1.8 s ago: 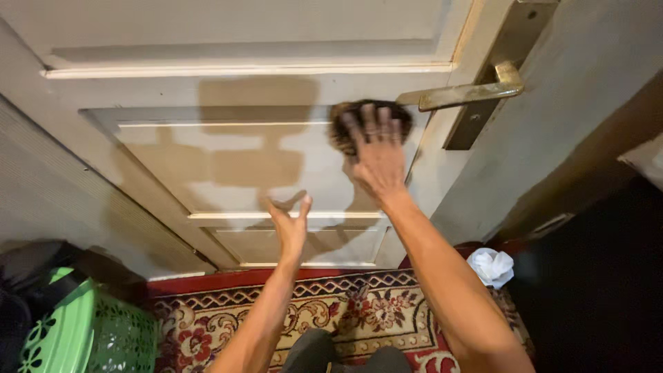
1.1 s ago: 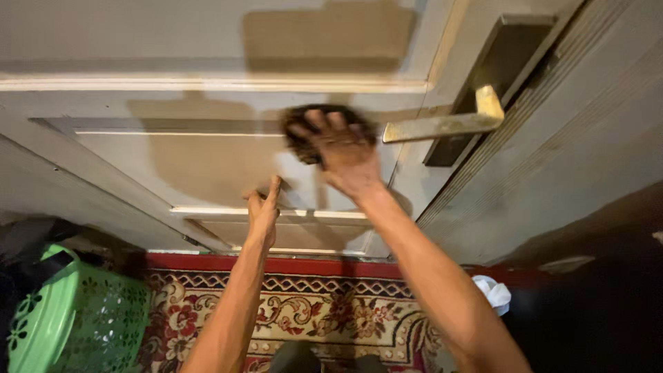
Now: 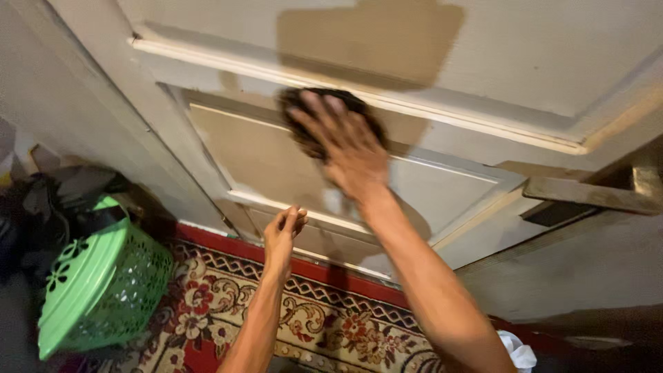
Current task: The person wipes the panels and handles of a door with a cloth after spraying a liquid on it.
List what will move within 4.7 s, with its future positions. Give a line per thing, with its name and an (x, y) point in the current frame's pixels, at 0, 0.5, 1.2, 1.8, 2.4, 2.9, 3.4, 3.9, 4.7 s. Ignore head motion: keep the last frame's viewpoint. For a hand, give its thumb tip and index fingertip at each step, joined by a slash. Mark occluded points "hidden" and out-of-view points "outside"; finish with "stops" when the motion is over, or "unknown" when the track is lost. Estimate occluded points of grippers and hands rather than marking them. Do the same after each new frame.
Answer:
dark brown cloth: (329, 121) (439, 135) (464, 151) (290, 121) (325, 104) (127, 102) (245, 153) (294, 199) (323, 206)
left hand: (292, 210)/(300, 210) (276, 213)/(284, 210) (271, 213)/(279, 211) (282, 197)/(278, 183) (357, 129)/(335, 91) (164, 111)/(130, 94) (275, 165)/(252, 143) (309, 205)/(282, 187) (340, 210)/(329, 192)
right hand: (332, 140)/(297, 114) (382, 146)/(410, 120) (412, 164)/(440, 135) (267, 160)/(266, 112) (398, 155)/(419, 135) (402, 184)/(444, 162) (411, 188)/(446, 165) (442, 215)/(504, 205) (463, 220)/(503, 207)

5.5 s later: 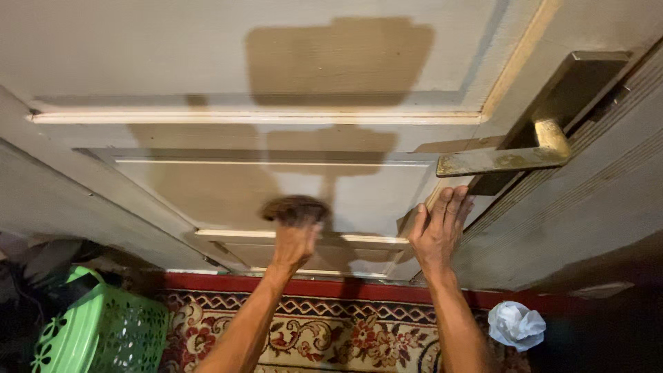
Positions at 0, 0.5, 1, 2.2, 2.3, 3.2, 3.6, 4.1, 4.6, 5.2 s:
dark brown cloth: (295, 210) (128, 193) (301, 197) (62, 156) (58, 159) (96, 179) (211, 235) (186, 226) (324, 237) (220, 235)
left hand: (318, 226)/(317, 208) (165, 182)/(127, 177) (314, 213)/(316, 201) (127, 160)/(74, 154) (117, 165)/(69, 162) (131, 181)/(105, 186) (181, 226)/(206, 222) (177, 212)/(185, 224) (284, 227)/(303, 240) (211, 230)/(221, 231)
right hand: (420, 208)/(451, 190) (421, 207)/(452, 192) (420, 205)/(450, 188) (423, 206)/(450, 188) (423, 207)/(450, 189) (427, 197)/(455, 179) (425, 194)/(454, 177) (437, 202)/(466, 181) (439, 204)/(470, 181) (439, 207)/(470, 187)

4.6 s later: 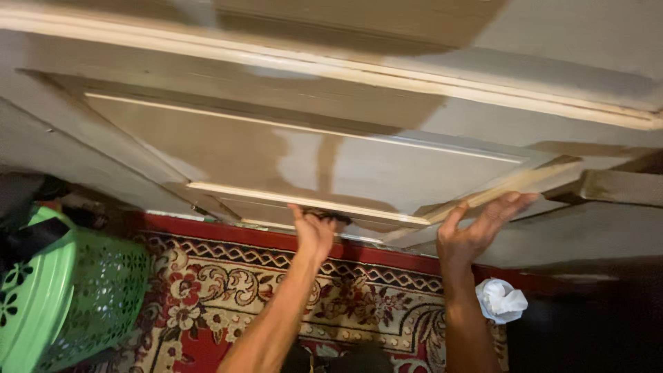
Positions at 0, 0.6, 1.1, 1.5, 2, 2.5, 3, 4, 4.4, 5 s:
dark brown cloth: (325, 217) (206, 202) (202, 203) (209, 192) (199, 120) (273, 155) (283, 171) (397, 181) (387, 184) (375, 188)
left hand: (284, 203)/(299, 215) (197, 197)/(206, 195) (209, 200)/(212, 193) (214, 198)/(214, 189) (286, 171)/(246, 125) (288, 202)/(287, 203) (220, 275)/(225, 263) (266, 259)/(264, 245) (298, 240)/(293, 225) (258, 209)/(224, 205)
right hand: (468, 205)/(518, 192) (466, 209)/(519, 199) (466, 207)/(514, 198) (461, 204)/(514, 193) (453, 210)/(483, 192) (262, 197)/(241, 169) (291, 163)/(245, 204) (376, 188)/(372, 167) unknown

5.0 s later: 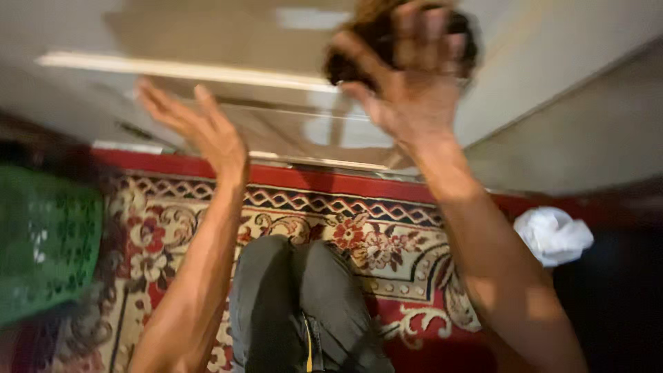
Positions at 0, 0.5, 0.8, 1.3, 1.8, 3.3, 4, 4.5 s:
dark brown cloth: (400, 47) (386, 39) (406, 93) (544, 68) outside (455, 51) (273, 12) (479, 44)
left hand: (201, 93)/(149, 86) (271, 97)/(216, 88) (264, 104)/(221, 95) (276, 116)/(238, 98) (270, 143)/(251, 125) (280, 157)/(266, 140) (284, 159)/(274, 144) (270, 108)/(249, 76)
right hand: (346, 89)/(355, 39) (342, 67)/(357, 7) (404, 106)/(370, 89) (491, 92)/(554, 66) (571, 4)/outside (440, 84)/(398, 71) (305, 42)/(236, 31) (456, 82)/(435, 58)

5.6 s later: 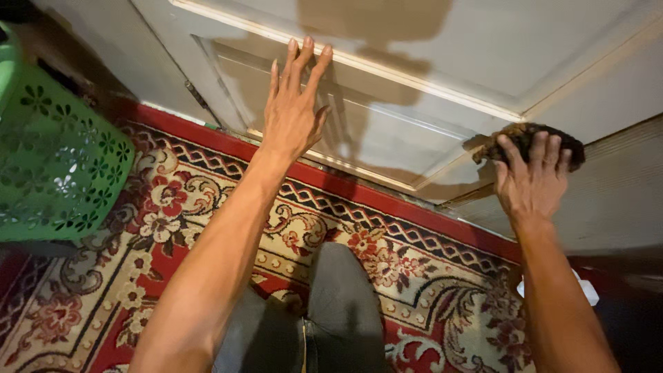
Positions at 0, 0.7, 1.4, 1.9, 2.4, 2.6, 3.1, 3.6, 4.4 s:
dark brown cloth: (531, 147) (517, 161) (523, 149) (571, 123) (464, 193) (463, 184) (467, 182) (437, 192) (423, 162)
right hand: (499, 165)/(502, 139) (489, 162)/(530, 150) (492, 148)/(535, 129) (525, 146)/(553, 123) (469, 208)/(442, 186) (477, 202)/(451, 178) (457, 177)/(466, 182) (452, 183)/(439, 163) (423, 153)/(416, 149)

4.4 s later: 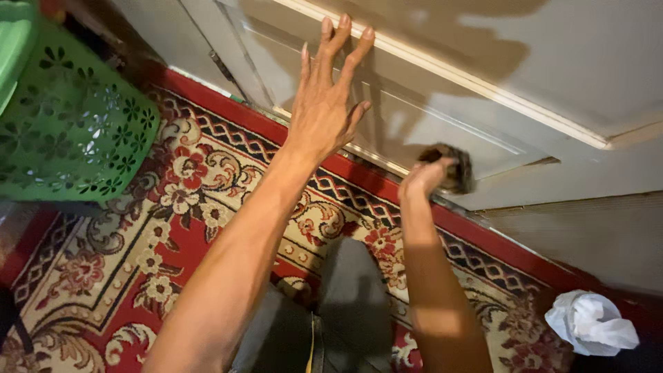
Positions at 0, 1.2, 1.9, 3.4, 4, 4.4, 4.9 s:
dark brown cloth: (449, 168) (422, 167) (463, 166) (355, 96) (427, 134) (392, 125) (276, 64)
left hand: (367, 108)/(367, 32) (367, 107)/(369, 30) (359, 108)/(365, 32) (355, 157)/(357, 146) (414, 170)/(412, 138) (419, 152)/(401, 121) (304, 73)/(288, 68)
right hand: (450, 158)/(443, 153) (443, 165)/(425, 141) (494, 154)/(476, 124) (378, 116)/(341, 85) (434, 155)/(428, 136) (444, 146)/(449, 122) (472, 147)/(507, 113)

